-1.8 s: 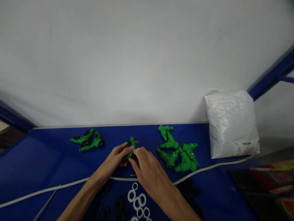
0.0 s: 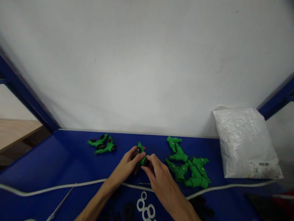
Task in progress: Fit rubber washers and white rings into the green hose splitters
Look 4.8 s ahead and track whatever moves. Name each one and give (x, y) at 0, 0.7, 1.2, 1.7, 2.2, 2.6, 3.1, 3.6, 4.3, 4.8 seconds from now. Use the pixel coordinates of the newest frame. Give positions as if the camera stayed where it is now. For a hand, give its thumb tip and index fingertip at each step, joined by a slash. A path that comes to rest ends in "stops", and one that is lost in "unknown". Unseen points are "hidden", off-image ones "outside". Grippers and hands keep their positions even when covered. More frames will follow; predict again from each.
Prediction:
left hand: (146, 152)/(146, 151) (146, 153)/(146, 151) (147, 154)/(146, 151) (146, 153)/(148, 154) (146, 152)/(148, 152) (146, 152)/(147, 151) (145, 153)/(146, 149) (146, 152)/(146, 147) (146, 153)/(144, 145) (146, 153)/(144, 158)
right hand: (145, 167)/(144, 165) (145, 163)/(149, 165) (144, 162)/(149, 166) (144, 168)/(144, 167) (144, 165)/(146, 164) (144, 165)/(147, 164) (144, 163)/(148, 165) (145, 163)/(150, 165) (146, 159)/(151, 164) (144, 167)/(143, 165)

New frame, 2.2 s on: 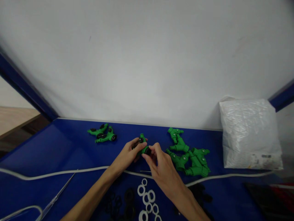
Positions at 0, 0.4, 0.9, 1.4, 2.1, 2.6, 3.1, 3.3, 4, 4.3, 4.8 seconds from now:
green Y-shaped hose splitter: (143, 145) (143, 144) (143, 143) (143, 142) (141, 140) (142, 146) (141, 145) (133, 141) (133, 143) (141, 150) (142, 152)
small white ring: (144, 182) (144, 182) (144, 182) (144, 182) (144, 182) (144, 182) (144, 182) (144, 182) (143, 177) (148, 153) (147, 153)
left hand: (147, 142)/(148, 142) (147, 142)/(148, 141) (147, 143)/(147, 138) (147, 142)/(146, 137) (147, 142)/(145, 135) (147, 142)/(145, 147) (144, 139)/(145, 141) (136, 133)/(138, 136) (136, 133)/(141, 140) (145, 139)/(145, 151) (148, 141)/(149, 154)
right hand: (145, 154)/(147, 154) (145, 154)/(148, 154) (145, 153)/(150, 155) (146, 153)/(151, 154) (147, 148)/(152, 153) (145, 156)/(144, 154) (145, 154)/(148, 155) (143, 173)/(144, 179) (143, 178)/(141, 181) (150, 152)/(149, 153) (149, 153)/(147, 155)

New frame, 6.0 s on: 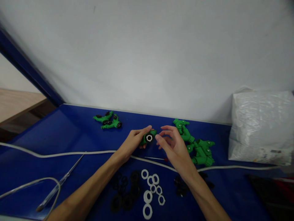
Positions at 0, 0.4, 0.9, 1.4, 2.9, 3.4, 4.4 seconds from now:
green Y-shaped hose splitter: (148, 136) (153, 135) (154, 135) (154, 136) (154, 133) (155, 132) (158, 129)
small white ring: (149, 138) (153, 139) (155, 140) (155, 141) (154, 136) (155, 135) (157, 132)
left hand: (152, 127)/(155, 137) (153, 129)/(156, 127) (154, 140)/(157, 129) (154, 141)/(157, 129) (156, 136)/(155, 126) (155, 134)/(157, 126) (156, 136)/(156, 122)
right hand: (156, 136)/(161, 130) (154, 138)/(154, 127) (155, 141)/(157, 127) (154, 143)/(155, 128) (156, 138)/(156, 123) stops

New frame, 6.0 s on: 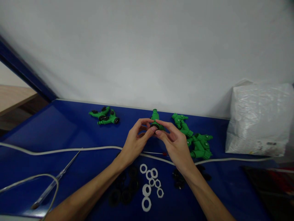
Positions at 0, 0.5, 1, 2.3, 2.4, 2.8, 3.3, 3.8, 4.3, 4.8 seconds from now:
green Y-shaped hose splitter: (156, 121) (155, 122) (151, 124) (149, 125) (149, 125) (149, 125) (148, 126) (150, 126) (152, 127) (152, 128)
left hand: (155, 128)/(153, 122) (155, 129)/(152, 126) (152, 123)/(154, 125) (154, 123)/(155, 128) (154, 124)/(155, 128) (153, 124)/(155, 126) (153, 125)/(156, 126) (149, 122)/(148, 122) (154, 134)/(154, 120) (157, 135)/(159, 125)
right hand: (156, 130)/(155, 121) (156, 131)/(155, 122) (154, 131)/(153, 124) (153, 133)/(151, 126) (153, 133)/(151, 127) (154, 133)/(150, 128) (153, 134)/(150, 129) (156, 131)/(154, 123) (154, 133)/(158, 121) (155, 133)/(151, 124)

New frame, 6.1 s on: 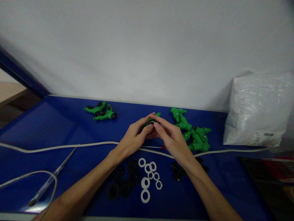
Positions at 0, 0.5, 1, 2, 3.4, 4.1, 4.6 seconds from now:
green Y-shaped hose splitter: (152, 121) (151, 121) (150, 121) (151, 121) (149, 115) (147, 120) (146, 120)
left hand: (152, 124)/(157, 113) (151, 122)/(156, 114) (150, 123)/(155, 114) (151, 123)/(157, 114) (152, 123)/(156, 114) (153, 120)/(152, 119) (151, 120)/(152, 117)

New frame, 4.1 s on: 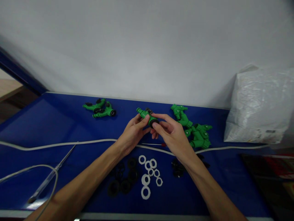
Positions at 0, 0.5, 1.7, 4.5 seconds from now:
green Y-shaped hose splitter: (147, 117) (146, 117) (143, 121) (114, 117)
left hand: (154, 116)/(153, 116) (152, 117)/(152, 113) (139, 126)/(146, 120) (93, 178)/(101, 156)
right hand: (152, 124)/(150, 117) (154, 122)/(150, 116) (149, 126)/(155, 124) (180, 137)/(175, 122)

